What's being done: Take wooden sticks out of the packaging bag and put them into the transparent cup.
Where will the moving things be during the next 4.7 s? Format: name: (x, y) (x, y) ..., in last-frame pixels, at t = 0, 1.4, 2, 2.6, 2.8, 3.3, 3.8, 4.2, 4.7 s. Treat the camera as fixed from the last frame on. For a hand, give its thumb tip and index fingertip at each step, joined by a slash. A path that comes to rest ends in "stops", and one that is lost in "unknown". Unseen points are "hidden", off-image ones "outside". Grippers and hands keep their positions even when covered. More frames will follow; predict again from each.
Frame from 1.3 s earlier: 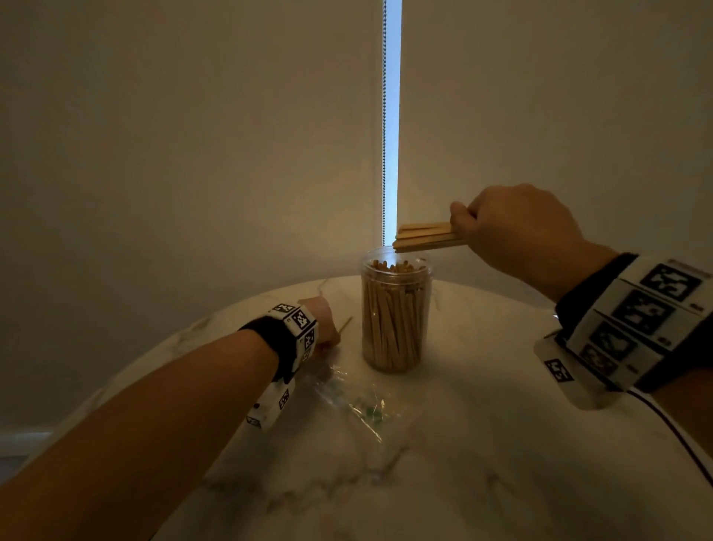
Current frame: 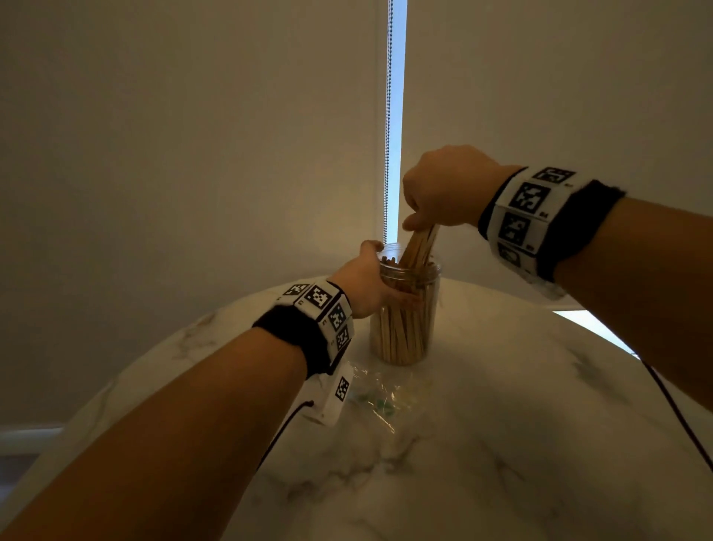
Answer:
bunch of wooden sticks: (420, 244) (411, 248) (406, 244) (402, 237) (396, 238) (395, 238) (391, 244) (398, 247) (392, 253)
right hand: (404, 222)/(439, 208) (377, 245)/(403, 227) (377, 191)/(383, 185) (413, 222)/(414, 221) (405, 237)/(411, 261) (389, 252)/(405, 258) (398, 243)/(407, 249) (402, 212)/(394, 195) (401, 240)/(408, 238)

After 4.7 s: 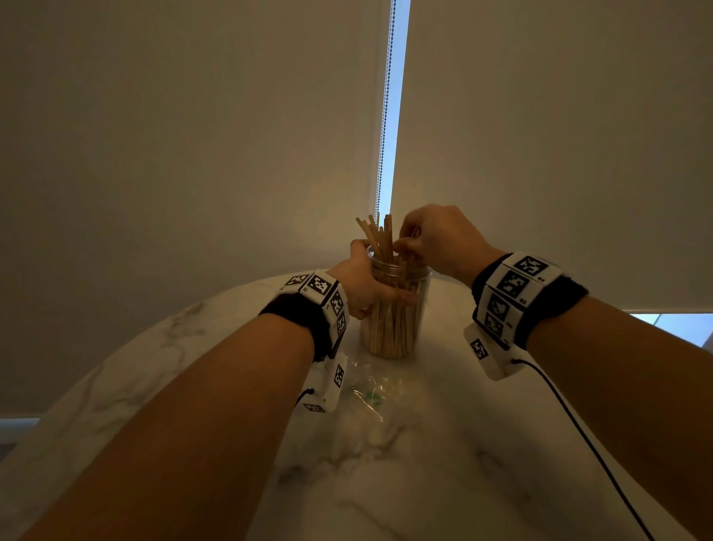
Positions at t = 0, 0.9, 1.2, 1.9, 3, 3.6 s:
bunch of wooden sticks: (387, 250) (389, 256) (389, 264) (392, 267) (398, 282) (396, 291)
right hand: (395, 238)/(402, 236) (383, 224)/(374, 217) (392, 239)/(385, 246) (374, 232)/(369, 208) (408, 208)/(409, 198) (379, 228)/(388, 248)

